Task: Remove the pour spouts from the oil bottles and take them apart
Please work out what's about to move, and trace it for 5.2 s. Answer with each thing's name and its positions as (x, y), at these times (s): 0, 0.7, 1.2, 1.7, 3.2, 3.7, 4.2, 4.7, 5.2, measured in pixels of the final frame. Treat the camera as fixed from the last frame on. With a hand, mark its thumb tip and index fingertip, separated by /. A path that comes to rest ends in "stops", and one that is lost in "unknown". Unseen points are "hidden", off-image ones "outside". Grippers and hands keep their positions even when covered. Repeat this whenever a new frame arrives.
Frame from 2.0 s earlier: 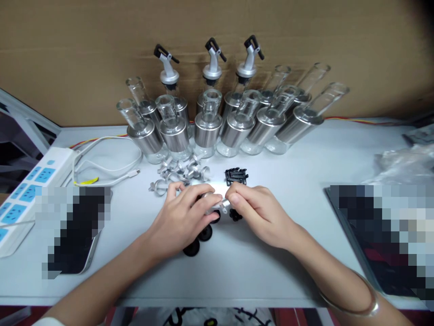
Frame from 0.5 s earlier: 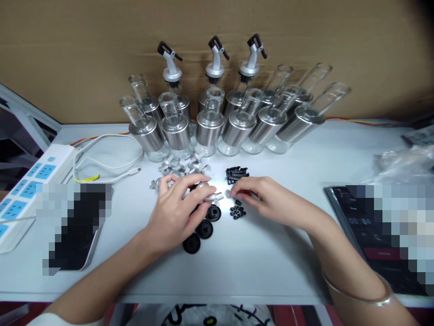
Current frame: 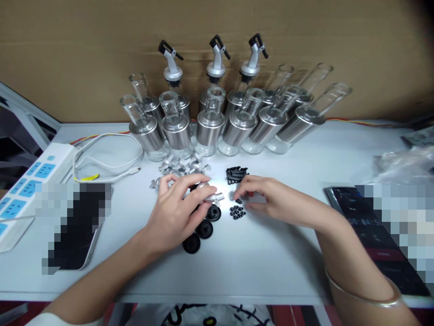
right hand: (246, 201)/(235, 203) (244, 200)/(232, 203) (238, 197)/(227, 204) (231, 198)/(228, 206) (232, 199)/(233, 208) (231, 203)/(244, 217) (229, 206)/(240, 220) (234, 219)/(235, 224) (233, 207)/(243, 220)

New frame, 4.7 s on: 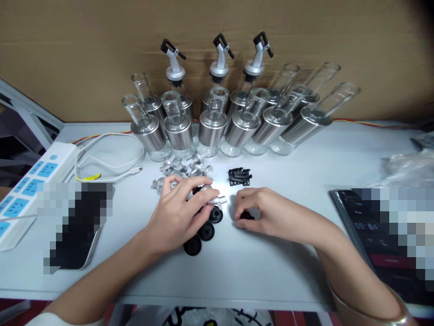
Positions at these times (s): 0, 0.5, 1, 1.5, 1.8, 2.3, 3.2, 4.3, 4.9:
black ribbed rubber stopper: (197, 190) (197, 191) (197, 191) (201, 207) stops
left hand: (205, 198)/(216, 196) (206, 199)/(216, 197) (207, 199)/(215, 197) (215, 203)/(218, 193) stops
right hand: (236, 222)/(237, 227) (235, 209)/(245, 222) (232, 223)/(238, 218) (230, 219)/(234, 211) (235, 215)/(232, 209) (244, 230)/(239, 219) (240, 215)/(237, 215) (246, 237)/(238, 221) (253, 229)/(239, 218)

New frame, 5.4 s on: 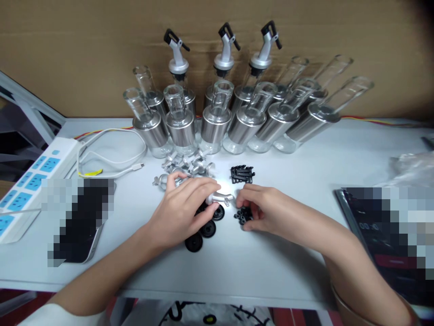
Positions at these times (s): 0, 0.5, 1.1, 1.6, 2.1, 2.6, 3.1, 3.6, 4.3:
silver spout body: (218, 198) (217, 199) (218, 200) (221, 211) (222, 203) (218, 207) stops
black ribbed rubber stopper: (203, 204) (203, 204) (202, 204) (235, 203) (239, 207) (231, 206) (230, 208) stops
left hand: (214, 199)/(220, 190) (214, 200)/(220, 191) (218, 204)/(219, 193) (227, 217)/(226, 203) (217, 204)/(221, 198) (218, 210)/(225, 196) (223, 214)/(226, 197) (226, 216)/(224, 196) (227, 218)/(223, 199)
right hand: (247, 225)/(239, 211) (237, 226)/(236, 211) (232, 206)/(232, 200) (221, 218)/(224, 203) (224, 223)/(236, 207) (223, 214)/(226, 204) (223, 217)/(225, 205) (226, 213)/(229, 208) (229, 213)/(233, 225)

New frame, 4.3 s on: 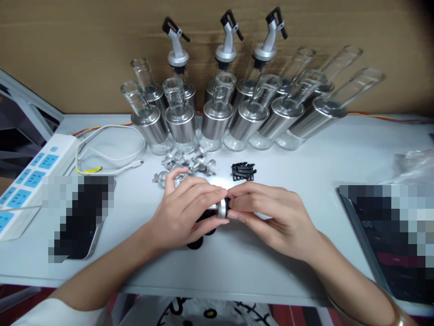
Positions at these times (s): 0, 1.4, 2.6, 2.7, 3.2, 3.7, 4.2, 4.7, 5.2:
silver spout body: (218, 208) (208, 215) (205, 200) (205, 198) (215, 210) (213, 207) (209, 204) (206, 195) (209, 198)
black ribbed rubber stopper: (229, 205) (225, 212) (223, 201) (223, 198) (232, 208) (228, 205) (226, 205) (223, 200) (226, 199)
left hand: (228, 216)/(224, 196) (227, 230)/(221, 204) (226, 217)/(219, 191) (224, 214)/(221, 191) (230, 224)/(225, 197) (229, 225)/(223, 193) (232, 224)/(224, 198) (221, 203)/(218, 190) (227, 211)/(220, 190)
right hand: (230, 211)/(234, 223) (221, 218)/(219, 211) (232, 213)/(230, 196) (230, 210)/(229, 191) (229, 213)/(230, 207) (227, 216)/(229, 221) (236, 208)/(224, 215) (228, 208)/(226, 200) (227, 201)/(224, 201)

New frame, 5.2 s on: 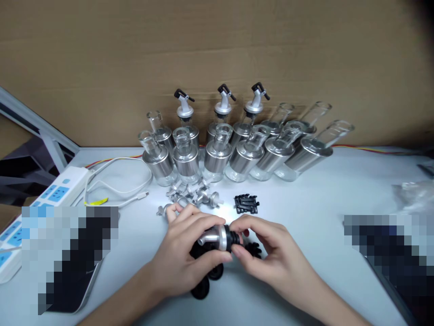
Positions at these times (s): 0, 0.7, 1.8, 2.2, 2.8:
silver spout body: (215, 238) (188, 197) hidden hidden hidden
black ribbed rubber stopper: (233, 239) (237, 221) (227, 219) (226, 228) (226, 228)
left hand: (235, 255)/(226, 229) (194, 202)/(195, 186) (201, 207)/(198, 189) (200, 207)/(201, 194) (201, 210)/(205, 200)
right hand: (233, 241)/(231, 241) (249, 230)/(241, 223) (230, 221)/(225, 218) (235, 230)/(220, 225) (223, 234)/(219, 199)

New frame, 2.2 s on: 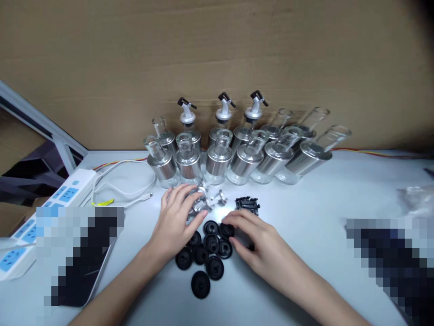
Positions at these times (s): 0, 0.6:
right hand: (235, 233)/(221, 227) (224, 236)/(220, 202)

